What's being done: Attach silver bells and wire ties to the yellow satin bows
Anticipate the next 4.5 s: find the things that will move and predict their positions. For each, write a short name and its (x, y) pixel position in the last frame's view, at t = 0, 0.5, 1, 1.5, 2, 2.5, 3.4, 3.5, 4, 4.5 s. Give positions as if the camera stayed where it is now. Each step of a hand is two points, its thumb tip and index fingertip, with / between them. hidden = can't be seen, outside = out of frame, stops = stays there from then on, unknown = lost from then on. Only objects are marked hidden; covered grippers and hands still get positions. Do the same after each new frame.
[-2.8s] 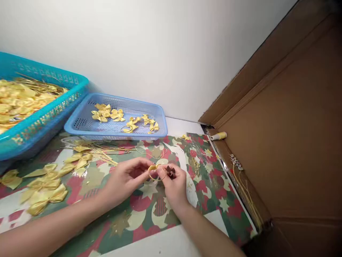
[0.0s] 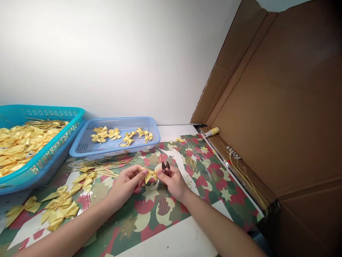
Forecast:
pink thread snips: (166, 168) (163, 166) (154, 164) (153, 164) (152, 165) (153, 158) (156, 164) stops
left hand: (151, 169)/(145, 180) (152, 172)/(148, 171) (155, 175)/(150, 177) (156, 178)/(146, 181) (157, 179)/(144, 180) (157, 178)/(149, 180) (155, 178)/(151, 178) (155, 177)/(151, 178) (155, 176)/(151, 177) (155, 177)/(149, 178)
right hand: (156, 170)/(161, 179) (156, 169)/(159, 178) (166, 169)/(171, 180) (164, 172)/(171, 178) (162, 172)/(171, 179) (164, 171)/(166, 167) (156, 177)/(156, 180) (157, 177)/(157, 179) (158, 175)/(164, 181) (158, 174)/(165, 181)

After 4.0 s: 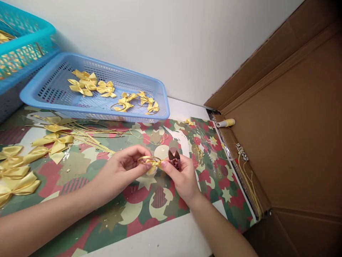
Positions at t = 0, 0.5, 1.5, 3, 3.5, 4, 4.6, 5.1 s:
yellow satin bow with silver bell and gold loop: (154, 163) (153, 164) (129, 96) (128, 99) stops
pink thread snips: (175, 158) (174, 159) (196, 175) hidden hidden hidden hidden hidden
thin gold wire tie: (143, 137) (143, 137) (143, 137) (143, 137) (125, 137) (119, 140) (124, 151) (118, 180)
left hand: (156, 164)/(151, 162) (157, 165)/(147, 163) (138, 99)/(136, 95) outside/(12, 181) outside/(18, 190) (101, 164)/(113, 149) (146, 152)/(154, 142) (127, 150)/(115, 170)
right hand: (161, 162)/(167, 171) (161, 161)/(168, 171) (169, 151)/(167, 152) (164, 135)/(161, 134) (131, 133)/(132, 136) (136, 131)/(135, 136) (144, 133)/(144, 137) (145, 154)/(143, 146)

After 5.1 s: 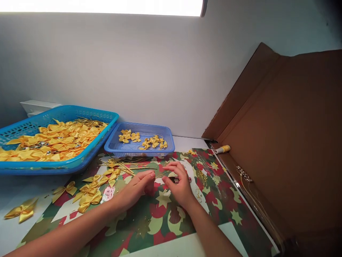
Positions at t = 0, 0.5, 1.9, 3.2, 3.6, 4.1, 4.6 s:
left hand: (155, 172)/(147, 187) (157, 174)/(147, 189) (162, 180)/(159, 189) (155, 183)/(151, 186) (158, 180)/(153, 184) (155, 181)/(157, 172) (158, 181)/(161, 174)
right hand: (164, 176)/(162, 170) (162, 179)/(161, 179) (160, 184)/(161, 187) (163, 181)/(166, 181) (163, 179)/(162, 182) (169, 175)/(169, 175) (154, 183)/(159, 179)

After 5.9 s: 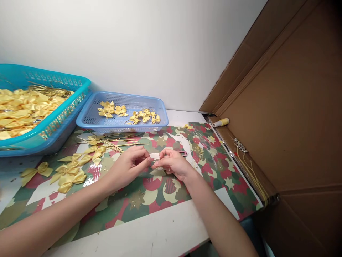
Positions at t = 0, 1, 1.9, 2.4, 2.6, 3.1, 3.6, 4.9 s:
thin gold wire tie: (152, 163) (155, 161) (154, 158) (158, 163) (155, 164) (153, 162) (152, 163) (151, 150)
left hand: (152, 157)/(147, 169) (147, 157)/(143, 166) (142, 153)/(137, 162) (158, 165)/(162, 160) (153, 161)/(148, 175) (150, 160)/(146, 175) (149, 160)/(142, 175) (149, 150)/(150, 159)
right hand: (156, 165)/(162, 158) (164, 163)/(163, 160) (166, 161)/(166, 159) (160, 164)/(160, 161) (161, 168)/(160, 170) (161, 170)/(157, 168) (158, 164)/(156, 170) unknown

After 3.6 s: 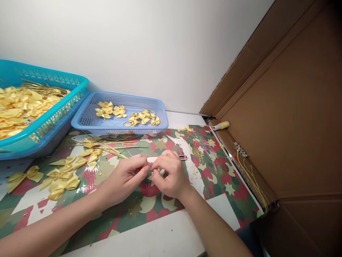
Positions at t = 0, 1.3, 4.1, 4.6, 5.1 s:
pink thread snips: (182, 158) hidden (175, 155) stops
thin gold wire tie: (151, 168) (150, 154) (138, 188) (164, 187) (168, 190)
left hand: (148, 164)/(140, 180) (148, 154)/(149, 164) (164, 235)/(161, 248) unknown

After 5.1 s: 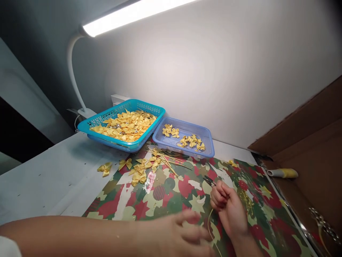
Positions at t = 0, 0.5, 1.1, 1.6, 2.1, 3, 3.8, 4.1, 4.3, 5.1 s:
thin gold wire tie: (210, 223) (205, 217) (198, 194) (198, 186) (199, 188) (197, 192) (195, 194) stops
yellow satin bow: (105, 169) (105, 167) (173, 185) (192, 189) (195, 190) (190, 183) (191, 187) (191, 190) stops
right hand: (218, 183)/(224, 199) (205, 188)/(202, 205) (201, 190)/(192, 199) (199, 183)/(190, 189) (203, 186)/(195, 193) (202, 193)/(196, 202) (199, 198)/(207, 214) (199, 200)/(207, 216) stops

